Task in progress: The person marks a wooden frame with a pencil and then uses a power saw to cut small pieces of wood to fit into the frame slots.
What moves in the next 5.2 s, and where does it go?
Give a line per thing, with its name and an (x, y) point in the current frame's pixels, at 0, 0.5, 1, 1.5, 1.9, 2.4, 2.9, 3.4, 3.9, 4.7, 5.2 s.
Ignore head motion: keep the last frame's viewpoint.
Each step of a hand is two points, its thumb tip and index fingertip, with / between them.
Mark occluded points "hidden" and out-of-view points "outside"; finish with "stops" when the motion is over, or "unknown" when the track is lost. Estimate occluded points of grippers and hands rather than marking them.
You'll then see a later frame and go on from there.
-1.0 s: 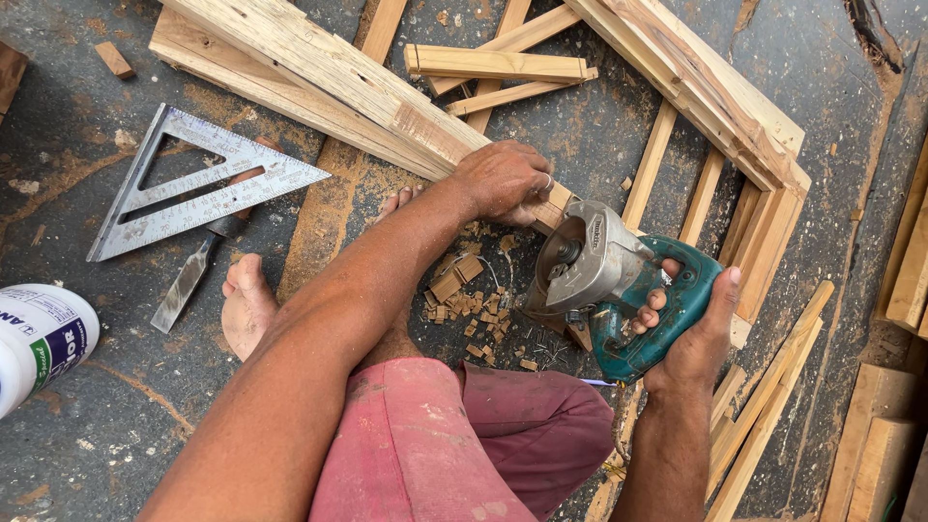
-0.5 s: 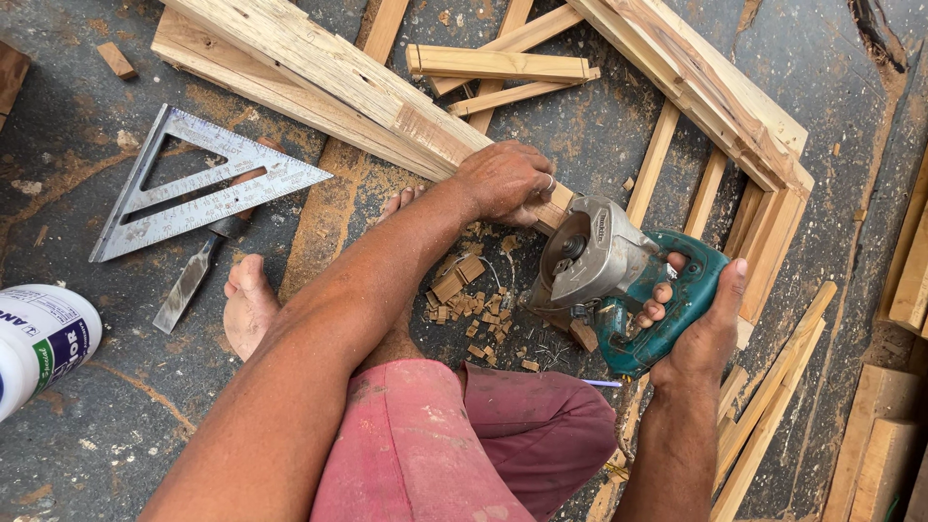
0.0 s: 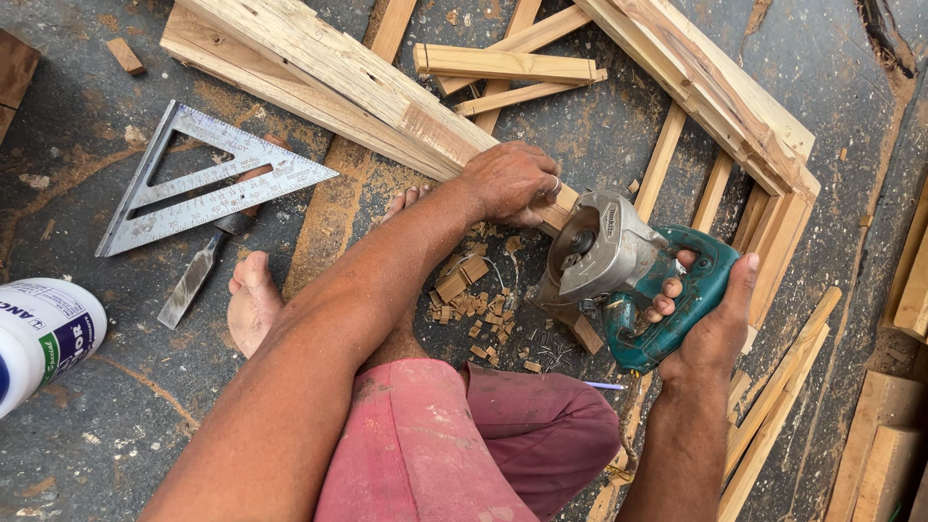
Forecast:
teal and silver power saw: (638, 278) (641, 274) (644, 265) (668, 230) (692, 288) (698, 347) (690, 347) (693, 350) (692, 349) (673, 338) (638, 305)
thin reddish-brown wood strip: (490, 164) (491, 163) (492, 165) (494, 164) (491, 163) (500, 185) (502, 152) (490, 183) (499, 179) (497, 168) (494, 166)
left hand: (536, 220)/(544, 203) (536, 221)/(545, 203) (535, 223)/(544, 204) (536, 226)/(547, 203) (537, 227)/(548, 199) (499, 206)/(511, 175) (517, 166)/(501, 169) (493, 194)/(489, 200) (520, 212)/(496, 220) (543, 228)/(562, 203) (535, 229)/(565, 189)
right hand: (761, 261)/(684, 260) (764, 255)/(688, 255) (773, 241)/(694, 241) (808, 198)/(722, 208) (838, 271)/(748, 270) (823, 332)/(743, 325) (807, 331)/(730, 322) (809, 336)/(731, 327) (808, 333)/(730, 326) (804, 333)/(723, 322) (760, 302)/(683, 293)

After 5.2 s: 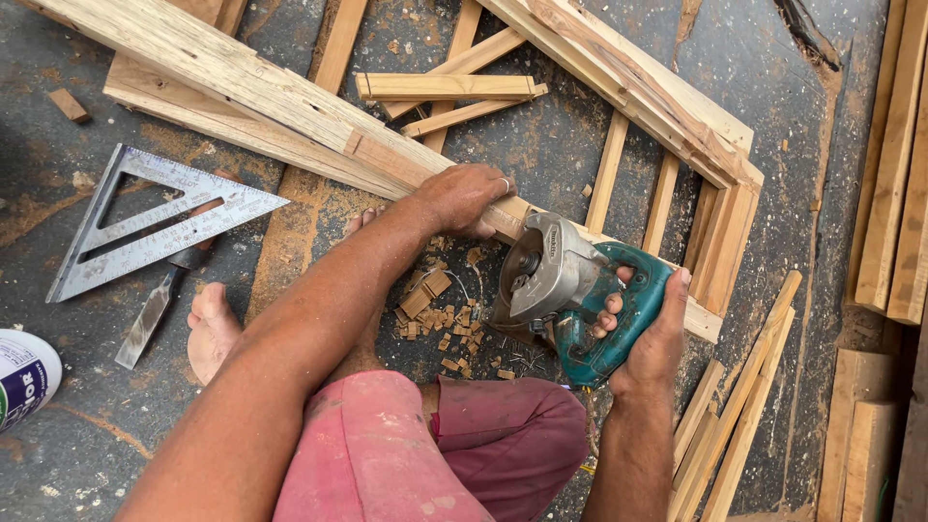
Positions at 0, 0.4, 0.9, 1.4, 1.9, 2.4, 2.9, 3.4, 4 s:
teal and silver power saw: (583, 293) (578, 289) (577, 286) (581, 281) (581, 279) (583, 270) (589, 261) (598, 245) (668, 262)
right hand: (692, 273)/(624, 275) (682, 275)/(618, 279) (682, 269)/(616, 269) (683, 262)/(618, 265) (685, 254)/(621, 258) (688, 243)/(624, 249) (699, 229)/(637, 244) (709, 202)/(640, 218) (777, 269)/(725, 269)

